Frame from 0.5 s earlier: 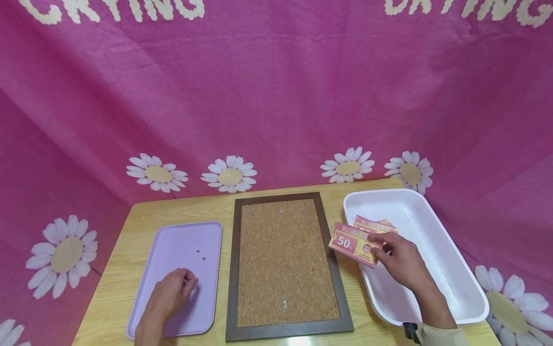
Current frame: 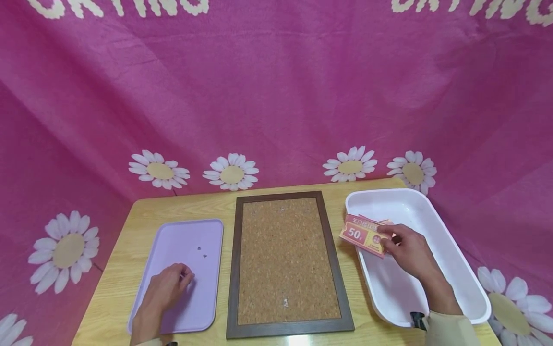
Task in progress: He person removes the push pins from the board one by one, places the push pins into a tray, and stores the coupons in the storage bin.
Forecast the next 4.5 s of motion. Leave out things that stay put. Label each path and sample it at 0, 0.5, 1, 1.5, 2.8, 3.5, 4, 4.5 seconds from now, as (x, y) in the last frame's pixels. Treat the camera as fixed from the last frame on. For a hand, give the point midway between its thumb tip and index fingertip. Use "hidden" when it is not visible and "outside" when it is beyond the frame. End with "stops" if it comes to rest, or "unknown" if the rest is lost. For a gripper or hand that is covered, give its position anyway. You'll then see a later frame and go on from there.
red and yellow 50 coupon: (365, 235) (370, 233) (376, 232) (378, 236) (378, 237) (376, 237) stops
small push pin: (183, 275) (184, 269) (186, 266) (188, 263) (192, 257) hidden hidden hidden
left hand: (198, 270) (198, 267) (200, 265) (202, 263) (206, 255) (199, 240) (202, 240) (205, 239)
right hand: (379, 232) (385, 229) (390, 229) (392, 235) (389, 241) (384, 228) (376, 223) (369, 222)

